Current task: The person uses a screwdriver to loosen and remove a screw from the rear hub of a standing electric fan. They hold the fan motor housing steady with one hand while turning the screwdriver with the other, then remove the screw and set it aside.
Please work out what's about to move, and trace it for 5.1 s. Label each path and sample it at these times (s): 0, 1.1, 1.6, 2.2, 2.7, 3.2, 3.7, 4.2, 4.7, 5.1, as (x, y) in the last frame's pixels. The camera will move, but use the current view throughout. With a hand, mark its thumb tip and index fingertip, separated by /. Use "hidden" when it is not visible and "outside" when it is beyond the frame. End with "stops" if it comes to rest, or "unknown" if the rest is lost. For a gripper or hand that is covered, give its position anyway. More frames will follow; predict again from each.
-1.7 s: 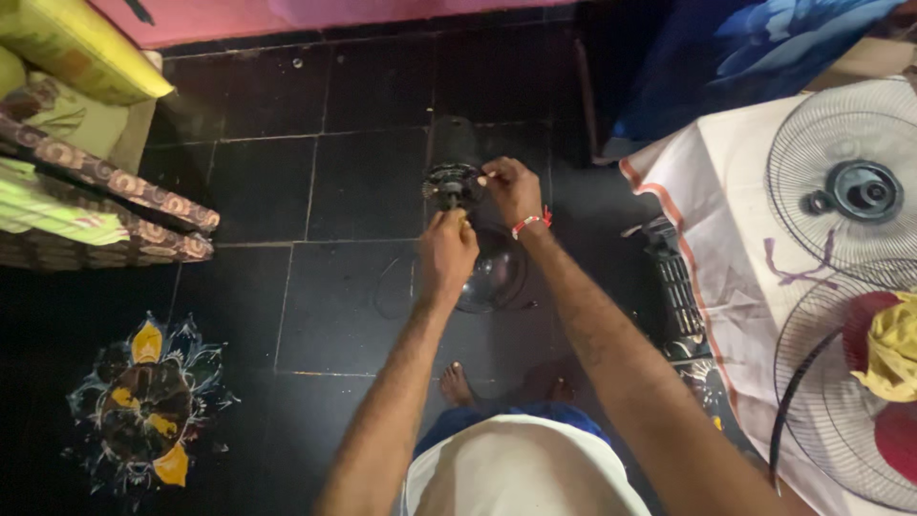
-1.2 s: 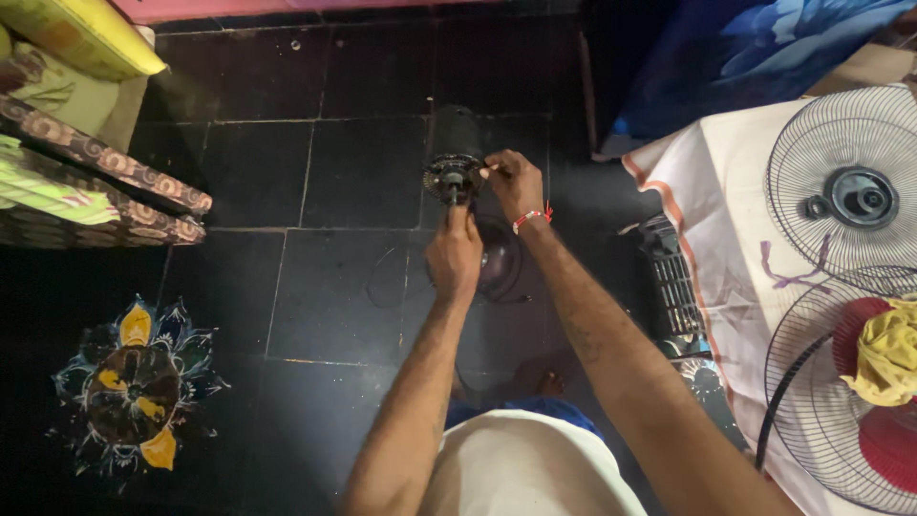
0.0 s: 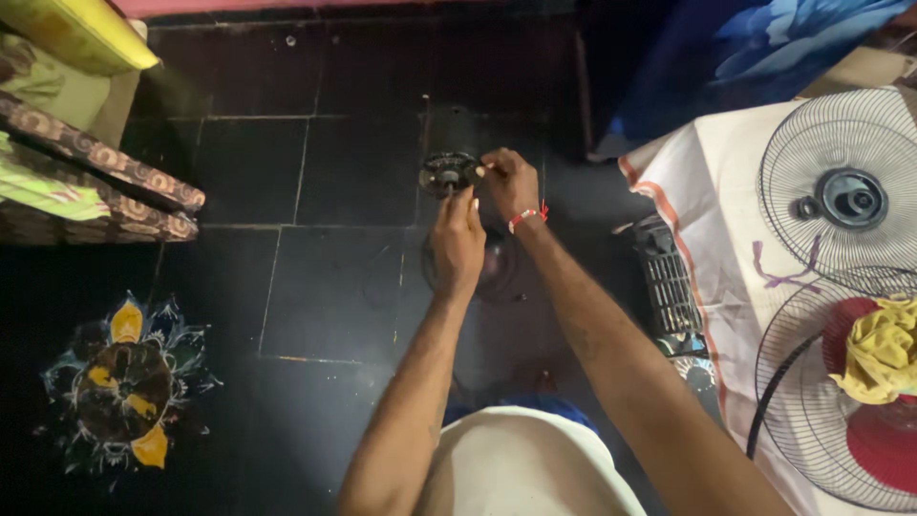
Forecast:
yellow-handled screwdriver: (451, 196) (462, 200) (441, 213) (442, 217) (444, 218) (452, 219) (447, 219) (447, 227) (443, 218) (443, 213)
left hand: (475, 206)/(471, 183) (473, 214)/(464, 198) (438, 239)/(439, 215) (443, 227)/(438, 215) (449, 215)/(443, 215) (457, 221)/(451, 220) (450, 218)/(446, 216) (450, 235)/(444, 225) (442, 222)/(437, 217) (445, 216)/(439, 217)

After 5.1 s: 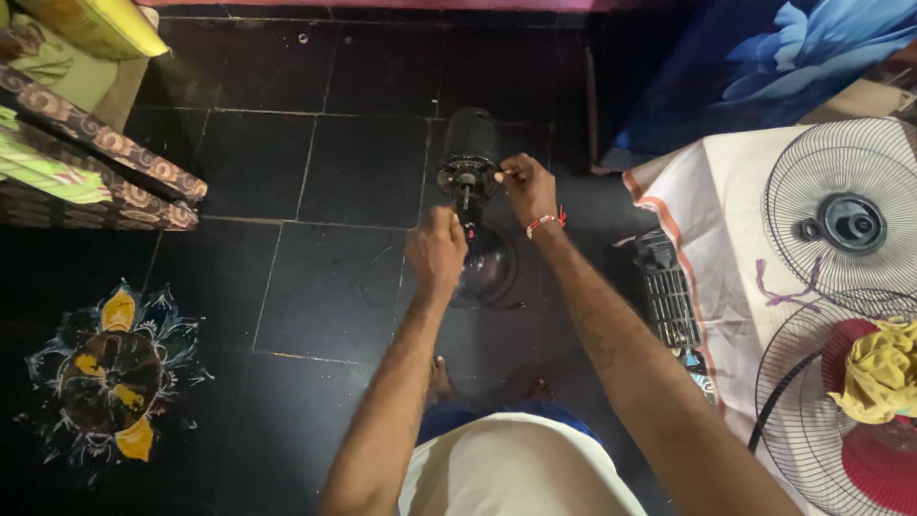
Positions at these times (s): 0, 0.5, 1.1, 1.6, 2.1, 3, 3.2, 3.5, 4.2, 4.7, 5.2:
yellow-handled screwdriver: (454, 211) (445, 203) (444, 195) (446, 191) (446, 192) (443, 190) (442, 191) (441, 196) (441, 197) (440, 206) (444, 209)
left hand: (455, 214)/(450, 214) (448, 212)/(443, 202) (446, 208)/(440, 200) (443, 206)/(441, 194) (451, 196)/(444, 192) (449, 198)/(441, 193) (446, 196)/(441, 193) (446, 199)/(439, 197) (445, 213)/(436, 200) (446, 213)/(436, 202) (447, 223)/(440, 210)

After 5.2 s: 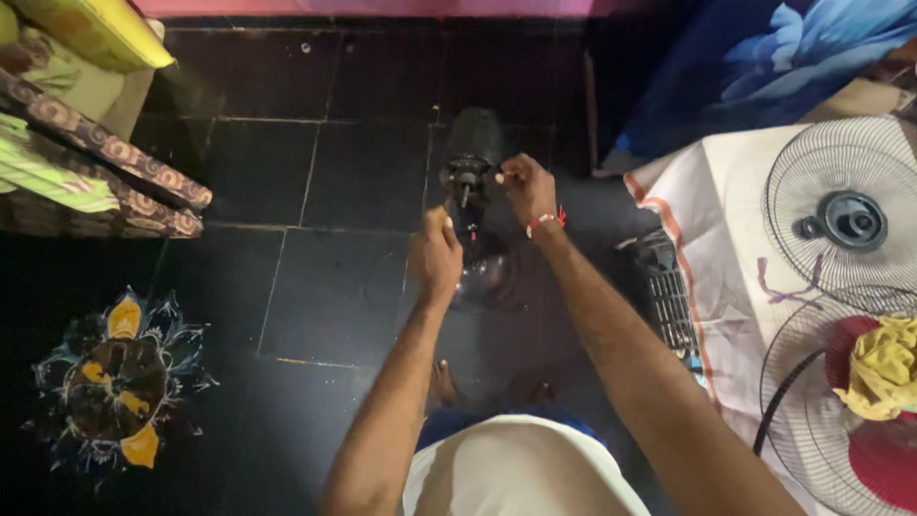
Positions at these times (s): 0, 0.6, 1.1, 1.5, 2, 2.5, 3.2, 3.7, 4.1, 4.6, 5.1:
yellow-handled screwdriver: (446, 211) (459, 212) (461, 219) (456, 217) (456, 218) (458, 221) (463, 217) (461, 220) (480, 209) (465, 191) (480, 206)
left hand: (448, 225)/(441, 212) (460, 220)/(455, 208) (464, 224)/(457, 212) (459, 221)/(454, 211) (463, 225)/(459, 215) (453, 221)/(464, 233) (464, 223)/(460, 226) (465, 222)/(457, 220) (487, 211)/(480, 212) (470, 194)/(465, 191) (487, 209)/(477, 206)

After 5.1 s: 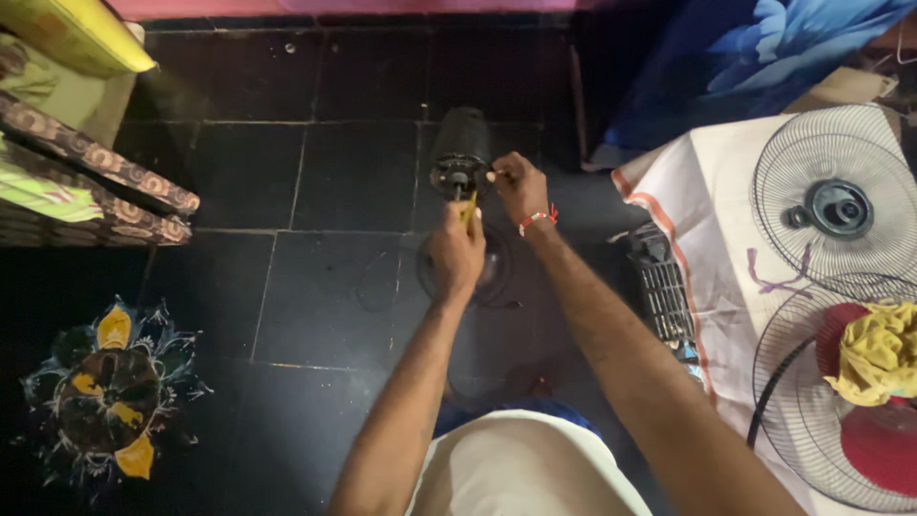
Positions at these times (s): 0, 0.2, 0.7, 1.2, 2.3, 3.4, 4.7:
yellow-handled screwdriver: (470, 208) (467, 218) (434, 203) (442, 207) (443, 202) (436, 208) (449, 202)
left hand: (478, 211)/(468, 207) (474, 221)/(464, 218) (439, 214)/(430, 206) (445, 219)/(438, 215) (443, 208)/(437, 205) (434, 222)/(428, 216) (446, 211)/(442, 207)

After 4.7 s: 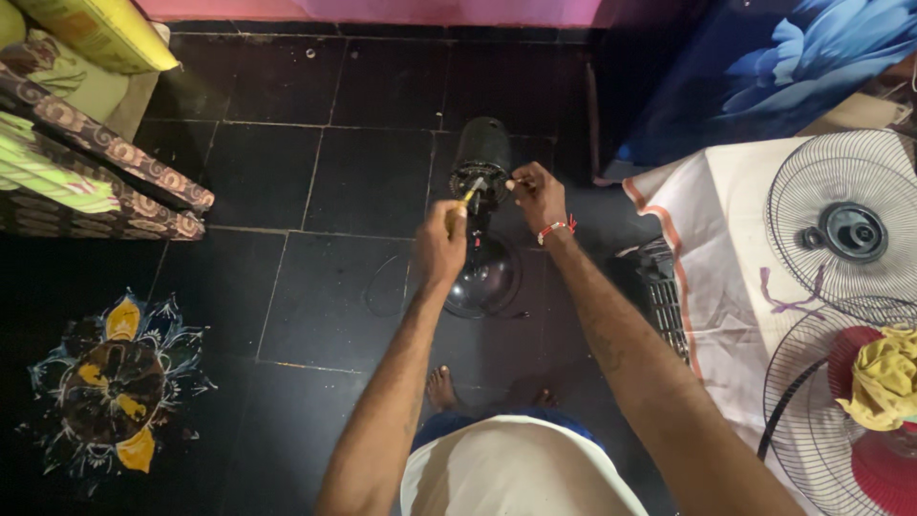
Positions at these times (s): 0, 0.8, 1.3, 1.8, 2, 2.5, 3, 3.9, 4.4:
yellow-handled screwdriver: (464, 202) (450, 204) (446, 213) (461, 224) (451, 220) (450, 220) (451, 217) (451, 211) (450, 209)
left hand: (461, 211)/(456, 207) (450, 209)/(446, 207) (450, 227)/(441, 220) (466, 238)/(464, 236) (453, 231)/(448, 222) (453, 230)/(445, 216) stops
right hand: (509, 184)/(515, 178) (511, 181)/(517, 175) (513, 181)/(520, 174) (512, 194)/(522, 188) (495, 183)/(510, 168) (473, 179)/(464, 149) (479, 189)/(461, 148) stops

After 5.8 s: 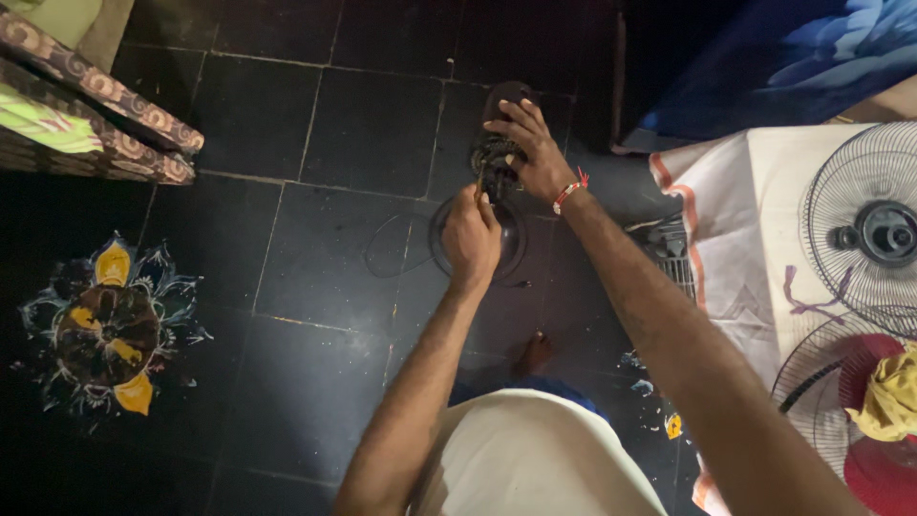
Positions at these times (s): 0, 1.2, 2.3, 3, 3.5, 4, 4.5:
left hand: (485, 195)/(478, 186) (483, 190)/(482, 200) (466, 187)/(480, 211) (481, 193)/(471, 206) (480, 193)/(469, 202) (468, 184)/(481, 209) (482, 189)/(475, 199)

